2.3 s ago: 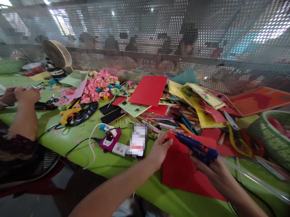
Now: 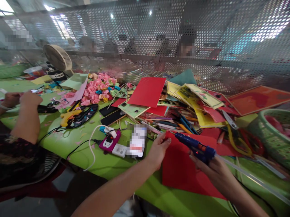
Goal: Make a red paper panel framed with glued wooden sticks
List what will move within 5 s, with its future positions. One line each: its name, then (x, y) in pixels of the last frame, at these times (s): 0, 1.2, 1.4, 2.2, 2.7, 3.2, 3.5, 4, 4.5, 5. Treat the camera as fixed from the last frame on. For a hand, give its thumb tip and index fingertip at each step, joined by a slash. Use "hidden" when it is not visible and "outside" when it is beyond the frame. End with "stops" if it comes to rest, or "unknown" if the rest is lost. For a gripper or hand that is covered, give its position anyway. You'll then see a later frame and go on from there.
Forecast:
blue hot glue gun: hidden (216, 172) (215, 175) (187, 163) (187, 162) (191, 164) (190, 164) (191, 164) (189, 163) (189, 164)
red paper sheet: (188, 169) (197, 194) (196, 197) (193, 200) (192, 199) stops
left hand: (175, 139)/(175, 135) (162, 174)/(155, 149) (174, 203)/(175, 175) (177, 210)/(176, 185) (176, 207)/(176, 185) (176, 207)/(176, 185) (177, 207)/(176, 185) (175, 206)/(175, 184) (175, 206)/(175, 184) (174, 204)/(175, 184)

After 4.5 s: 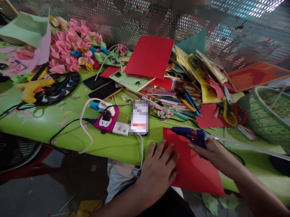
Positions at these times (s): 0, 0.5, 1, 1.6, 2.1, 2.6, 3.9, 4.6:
blue hot glue gun: (192, 136) (192, 136) (197, 136) (197, 137) (199, 138) (199, 138) (200, 140) (205, 140)
left hand: (179, 171)/(178, 154) (178, 170)/(178, 154) (178, 170)/(178, 153) (178, 170)/(178, 154) (179, 170)/(179, 153) (184, 170)/(180, 148) stops
right hand: (188, 144)/(196, 150) (187, 143)/(193, 148) (191, 144)/(200, 152) (192, 144)/(203, 153) (194, 145)/(207, 156) (195, 145)/(206, 154) (197, 147)/(205, 155) (198, 147)/(208, 156)

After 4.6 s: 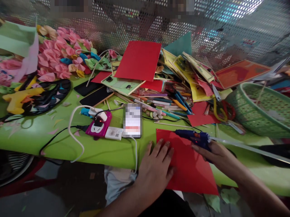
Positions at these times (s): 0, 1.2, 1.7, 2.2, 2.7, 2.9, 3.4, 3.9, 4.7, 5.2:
blue hot glue gun: (196, 138) (194, 138) (197, 138) (198, 139) (202, 140) (196, 139) (196, 139) (200, 139) (201, 140) (197, 139)
right hand: (190, 145)/(200, 154) (190, 145)/(201, 154) (192, 147)/(201, 154) (192, 146)/(201, 153) (197, 148)/(203, 154) (192, 146)/(200, 155) (192, 145)/(201, 153) (195, 147)/(207, 156) (198, 147)/(203, 155) (193, 145)/(201, 153)

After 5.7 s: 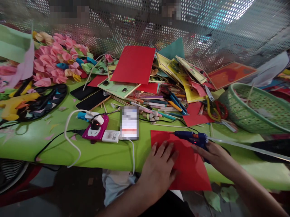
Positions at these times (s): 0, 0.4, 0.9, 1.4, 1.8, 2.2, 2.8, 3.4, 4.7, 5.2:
blue hot glue gun: (194, 139) (190, 137) (193, 138) (195, 138) (198, 139) (199, 139) (200, 139) (202, 140) stops
left hand: (179, 169)/(178, 151) (178, 170)/(178, 151) (178, 170)/(178, 151) (179, 169)/(178, 151) (179, 169)/(179, 151) (179, 169)/(178, 151) (178, 169)/(179, 151) (179, 170)/(178, 151) (185, 170)/(184, 152) (185, 170)/(184, 151)
right hand: (190, 145)/(200, 154) (187, 144)/(195, 152) (189, 146)/(199, 153) (191, 145)/(197, 152) (193, 145)/(202, 154) unknown

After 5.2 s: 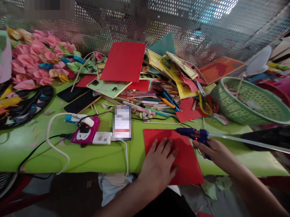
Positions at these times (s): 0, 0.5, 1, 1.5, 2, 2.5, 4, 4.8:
blue hot glue gun: (195, 135) (197, 135) (196, 135) (194, 136) (194, 135) (197, 135) (202, 136) (207, 137)
right hand: (191, 141)/(201, 152) (193, 141)/(201, 152) (192, 141)/(201, 152) (190, 142)/(198, 151) (190, 141)/(199, 151) (193, 142)/(202, 152) (197, 142)/(204, 152) (203, 143)/(203, 150)

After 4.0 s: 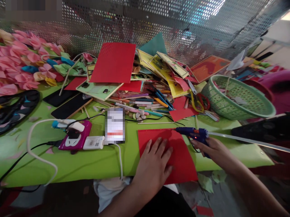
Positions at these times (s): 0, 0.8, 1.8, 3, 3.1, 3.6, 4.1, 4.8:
right hand: (190, 140)/(197, 149) (196, 140)/(197, 148) (192, 139)/(200, 149) (195, 139)/(204, 150) (196, 139)/(205, 150) (195, 139)/(203, 150) (194, 140)/(203, 149) (192, 140)/(199, 150)

